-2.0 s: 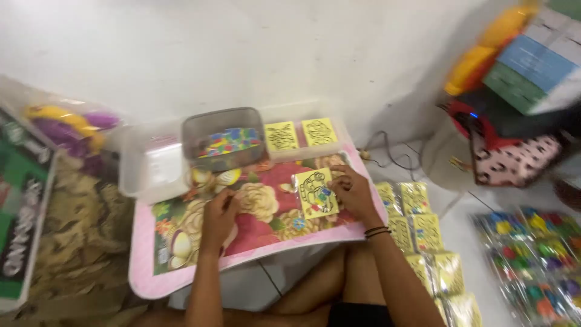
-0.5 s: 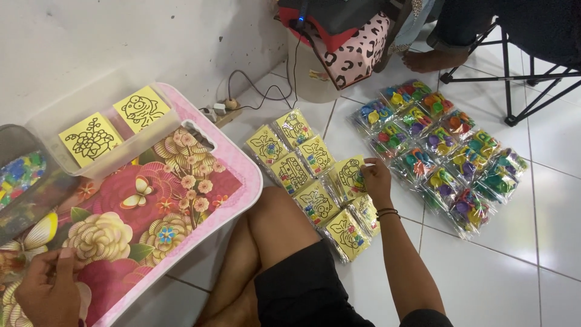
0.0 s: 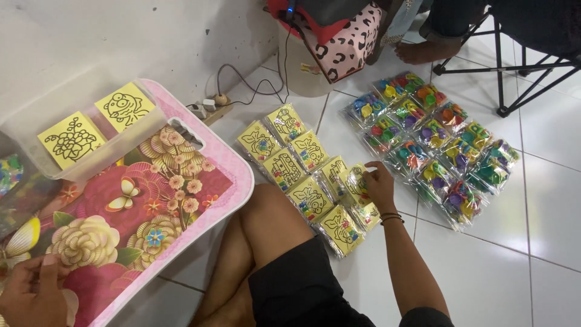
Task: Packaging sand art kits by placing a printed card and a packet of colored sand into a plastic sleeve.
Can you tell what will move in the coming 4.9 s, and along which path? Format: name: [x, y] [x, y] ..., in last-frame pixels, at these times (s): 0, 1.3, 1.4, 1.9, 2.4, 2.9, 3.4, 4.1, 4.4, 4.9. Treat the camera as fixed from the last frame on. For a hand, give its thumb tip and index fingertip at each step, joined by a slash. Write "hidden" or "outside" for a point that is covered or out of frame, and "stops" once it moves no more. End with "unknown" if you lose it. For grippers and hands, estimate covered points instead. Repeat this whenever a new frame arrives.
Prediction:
packaged yellow sand art kit: [358, 184] [364, 207] stops
left hand: [49, 260]/[52, 262] [48, 249]/[50, 255] [50, 248]/[50, 252] [50, 247]/[52, 253] [51, 246]/[51, 251] [52, 246]/[53, 253] [49, 251]/[51, 257] stops
right hand: [366, 174]/[365, 167] [320, 226]/[323, 205] [321, 226]/[323, 205] [317, 230]/[334, 198] [318, 228]/[331, 199] [320, 207]/[324, 190] [297, 205]/[304, 182] [298, 207]/[307, 184] [331, 182]/[327, 171] [333, 178]/[325, 171]

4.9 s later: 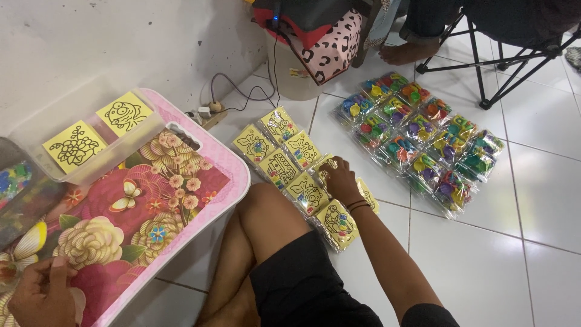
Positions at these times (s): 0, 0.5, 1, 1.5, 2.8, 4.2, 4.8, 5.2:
clear plastic sleeve: hidden hidden hidden hidden hidden outside outside [28, 235]
left hand: [59, 260]/[60, 268] [57, 261]/[59, 265] [55, 261]/[56, 265] [58, 263]/[60, 267] [28, 290]/[40, 286] outside outside outside/[26, 255]
right hand: [329, 177]/[321, 170] [357, 199]/[365, 176] [351, 201]/[357, 179] [350, 191]/[357, 168] [82, 235]/[97, 227] [88, 229]/[102, 223] [100, 203]/[115, 211] [97, 195]/[82, 200]

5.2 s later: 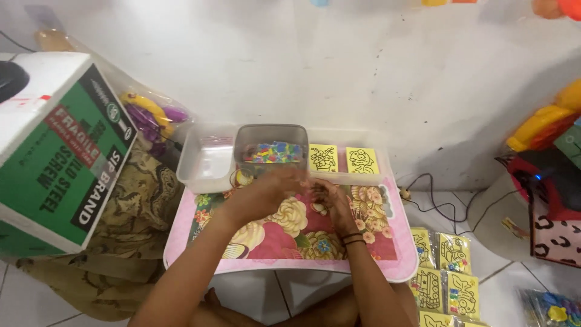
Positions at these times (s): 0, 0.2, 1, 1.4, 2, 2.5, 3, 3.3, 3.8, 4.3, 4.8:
clear plastic sleeve: [295, 182] [300, 192] [298, 193] [304, 192] [302, 193] [302, 192] [303, 190] [303, 189] [299, 195] stops
left hand: [287, 193]/[304, 195] [295, 204]/[310, 211] [291, 182]/[300, 173] [290, 188]/[292, 182] [287, 193]/[288, 196] [283, 191]/[286, 198] [281, 189]/[281, 203] [283, 190]/[282, 203] [278, 187]/[281, 198] [276, 188]/[280, 198] [282, 192]/[284, 199]
right hand: [332, 188]/[310, 180] [314, 194]/[308, 179] [326, 189]/[325, 190] [329, 183]/[329, 180] [322, 187]/[321, 187] [323, 185]/[322, 190] [333, 179]/[327, 185] [326, 183]/[316, 187] [322, 192]/[315, 194] [323, 190]/[317, 194] [321, 187]/[316, 194]

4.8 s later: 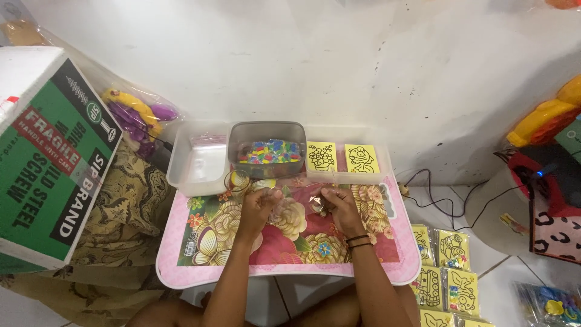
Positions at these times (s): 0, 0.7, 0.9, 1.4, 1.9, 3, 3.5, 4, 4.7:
clear plastic sleeve: [300, 199] [302, 195] [303, 195] [304, 193] [305, 193] [305, 193] [305, 187] [312, 189] [306, 191]
yellow card with fish drawing: [362, 159] [362, 159] [362, 159] [362, 159] [362, 159] [362, 159] [362, 159] [362, 159] [374, 156]
right hand: [321, 188]/[316, 196] [328, 184]/[316, 190] [329, 183]/[316, 190] [342, 177]/[329, 188] [351, 177]/[336, 185] [354, 177]/[325, 179] [359, 178]/[349, 180] [362, 155]/[360, 157] [353, 156]/[353, 156]

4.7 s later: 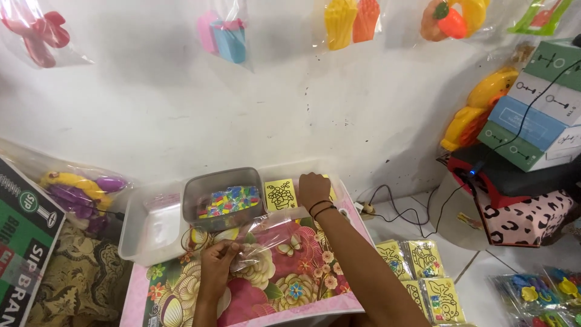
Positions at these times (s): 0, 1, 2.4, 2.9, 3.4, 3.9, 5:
yellow card with fish drawing: [325, 187] [288, 229] [303, 219] [287, 229] [290, 233] [311, 222] [283, 234]
left hand: [237, 245]/[243, 248] [235, 243]/[240, 250] [239, 245]/[243, 251] [249, 251]/[250, 250] stops
right hand: [308, 190]/[308, 190] [299, 229]/[301, 212] [321, 222]/[331, 212] [309, 224]/[311, 214] [295, 230]/[306, 222] [327, 213]/[329, 216] [294, 229]/[301, 224]

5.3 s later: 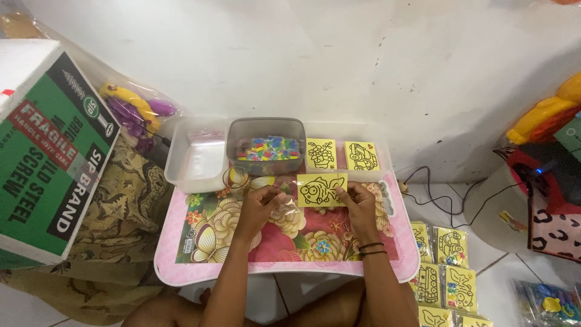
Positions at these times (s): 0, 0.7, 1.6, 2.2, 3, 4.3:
yellow card with fish drawing: [322, 190] [309, 193] [300, 195] [298, 199] [294, 199] [289, 199]
left hand: [283, 195]/[285, 197] [285, 199]/[285, 201] [288, 197]/[280, 207] [293, 199]/[281, 210] [287, 201]/[286, 198] [283, 199]/[281, 190]
right hand: [338, 188]/[338, 188] [334, 190]/[335, 183] [330, 195]/[327, 189] [326, 197]/[324, 189] [325, 196]/[321, 193] [323, 200]/[317, 192]

